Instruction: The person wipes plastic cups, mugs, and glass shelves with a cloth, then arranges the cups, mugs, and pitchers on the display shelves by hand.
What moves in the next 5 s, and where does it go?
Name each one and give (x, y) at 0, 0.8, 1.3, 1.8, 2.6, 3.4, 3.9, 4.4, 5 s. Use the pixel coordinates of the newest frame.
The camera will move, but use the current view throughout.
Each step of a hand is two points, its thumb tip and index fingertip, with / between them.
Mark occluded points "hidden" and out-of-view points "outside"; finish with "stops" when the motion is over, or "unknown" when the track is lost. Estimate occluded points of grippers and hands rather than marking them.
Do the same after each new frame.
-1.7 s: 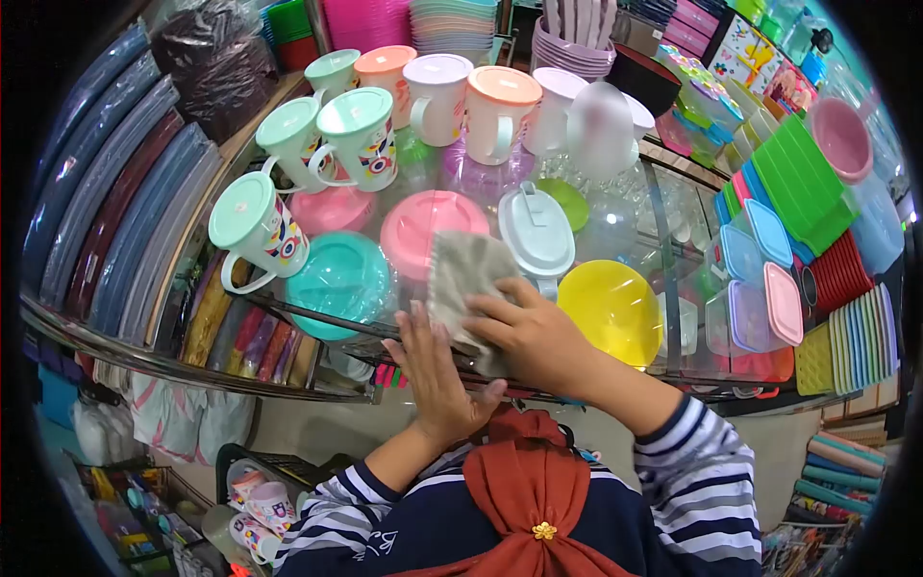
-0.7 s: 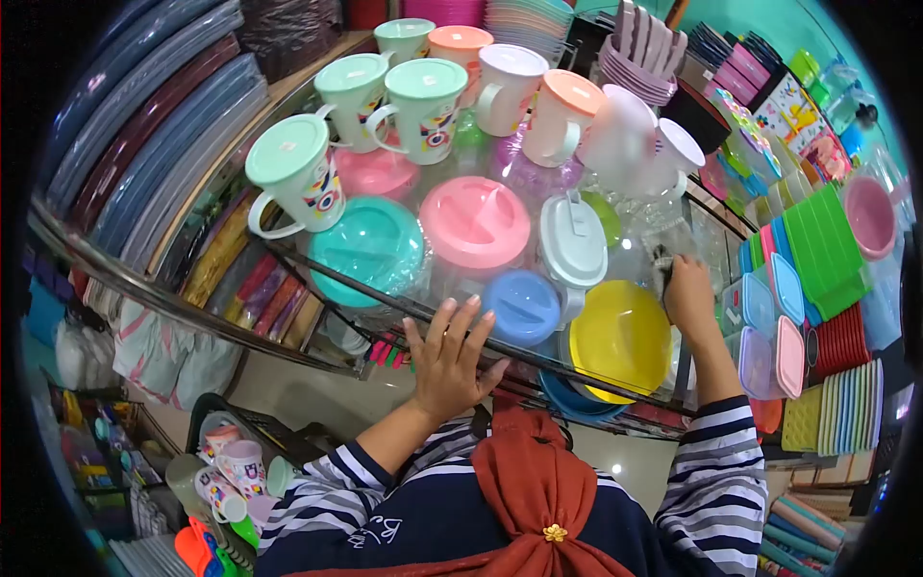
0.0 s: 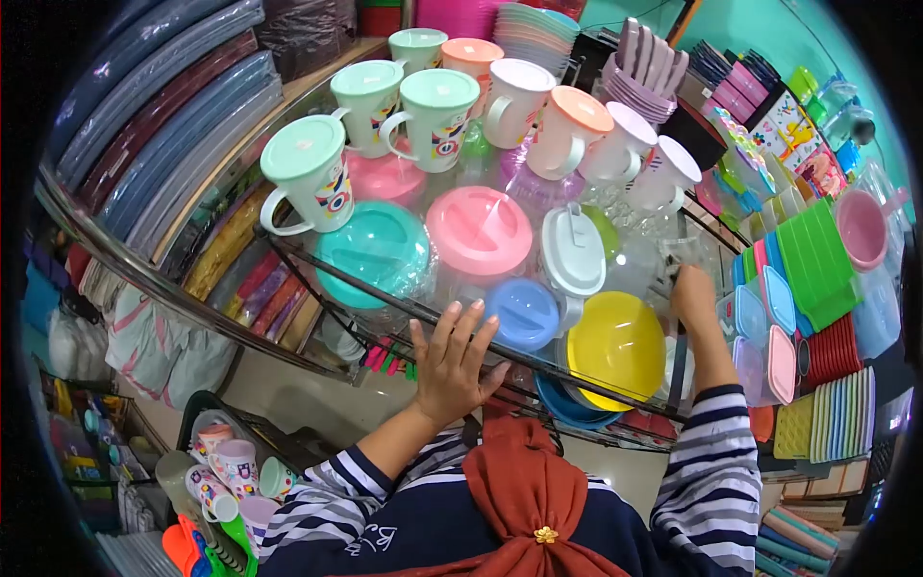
grey cleaning cloth: (678, 260) (701, 241) (677, 342) (603, 298) (720, 349) stops
peach lidded mug: (568, 131) (568, 131) (568, 131) (568, 131) (568, 131) (573, 125) stops
left hand: (503, 361)/(490, 321) (506, 361)/(490, 322) (502, 361)/(491, 320) (504, 361)/(491, 320) (537, 354)/(523, 302) (581, 171)/(554, 152) (593, 152)/(576, 146) (601, 167)/(561, 124) (589, 206)/(548, 138)
right hand: (678, 286)/(676, 275) (685, 251)/(685, 253) (664, 391)/(659, 367) (587, 354)/(575, 332) (725, 296)/(727, 267) (627, 157)/(636, 173) (620, 162)/(621, 172) (683, 188)/(687, 208) (691, 179)/(704, 192)

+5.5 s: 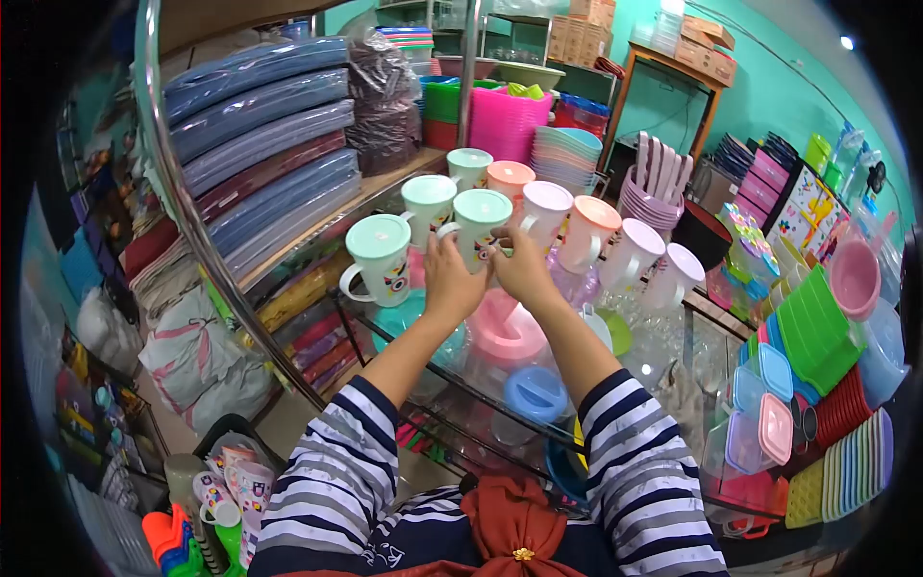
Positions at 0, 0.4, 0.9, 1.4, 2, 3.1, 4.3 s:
left hand: (486, 262)/(448, 232) (489, 265)/(456, 228) (378, 278)/(335, 257) (380, 278)/(326, 248) (575, 412)/(565, 368) (554, 236)/(523, 229) (595, 243)/(583, 237)
right hand: (490, 249)/(497, 232) (483, 239)/(494, 224) (461, 260)/(469, 247) (483, 303)/(484, 274) (662, 430)/(682, 402) (636, 387)/(643, 337) (634, 262)/(645, 224)

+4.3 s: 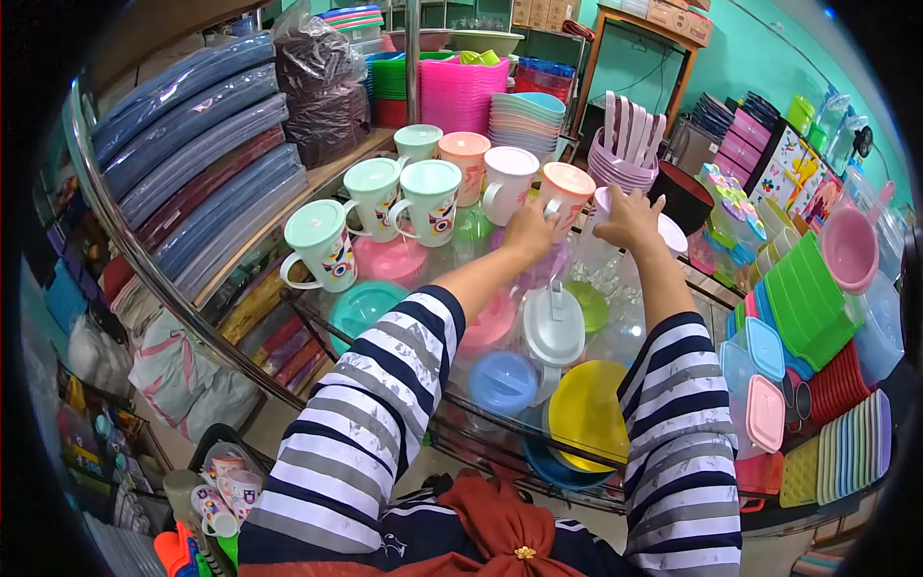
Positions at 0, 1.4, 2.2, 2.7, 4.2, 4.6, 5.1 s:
grey cleaning cloth: hidden (654, 379) hidden hidden (316, 540) (310, 519) (480, 558)
lilac lidded mug with colorful print: (257, 546) (257, 546) (257, 546) (257, 546) (377, 504) (334, 509) (375, 457)
left hand: (557, 215)/(544, 209) (587, 293)/(554, 254) (481, 495)/(456, 446) (286, 573)/(257, 550) (387, 536)/(357, 501) (354, 540)/(310, 497) (398, 532)/(327, 449)
right hand: (602, 233)/(614, 191) (652, 216)/(659, 192) (576, 210)/(580, 172) (259, 530)/(243, 495) (371, 546)/(337, 539) (352, 540)/(324, 529) (501, 514)/(497, 489)

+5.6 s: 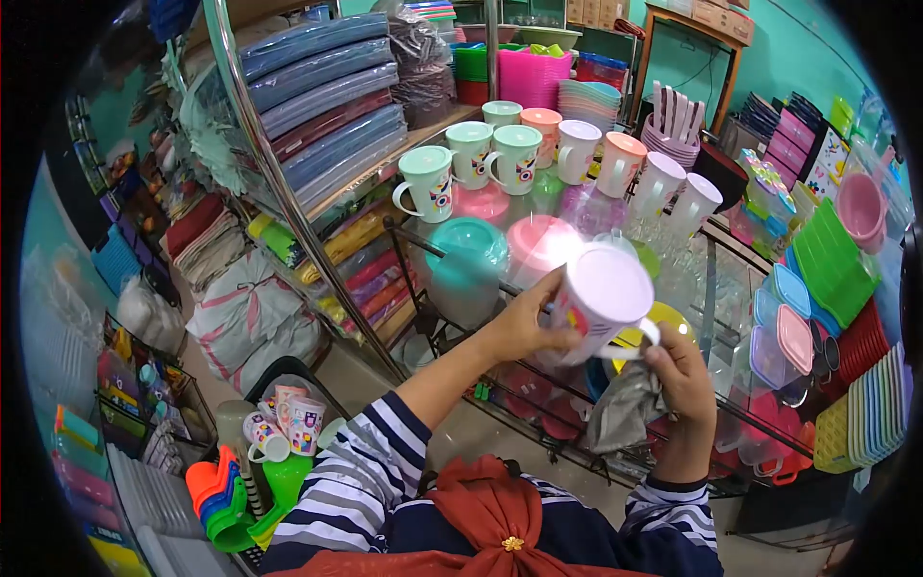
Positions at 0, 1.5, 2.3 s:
grey cleaning cloth: (627, 408) (549, 251) (525, 227)
lilac lidded mug with colorful print: (601, 301) (565, 181) (559, 170)
left hand: (580, 345)/(575, 267) (561, 341)/(542, 282) unknown
right hand: (648, 348)/(643, 351) (566, 194)/(572, 205) (540, 179)/(550, 189)

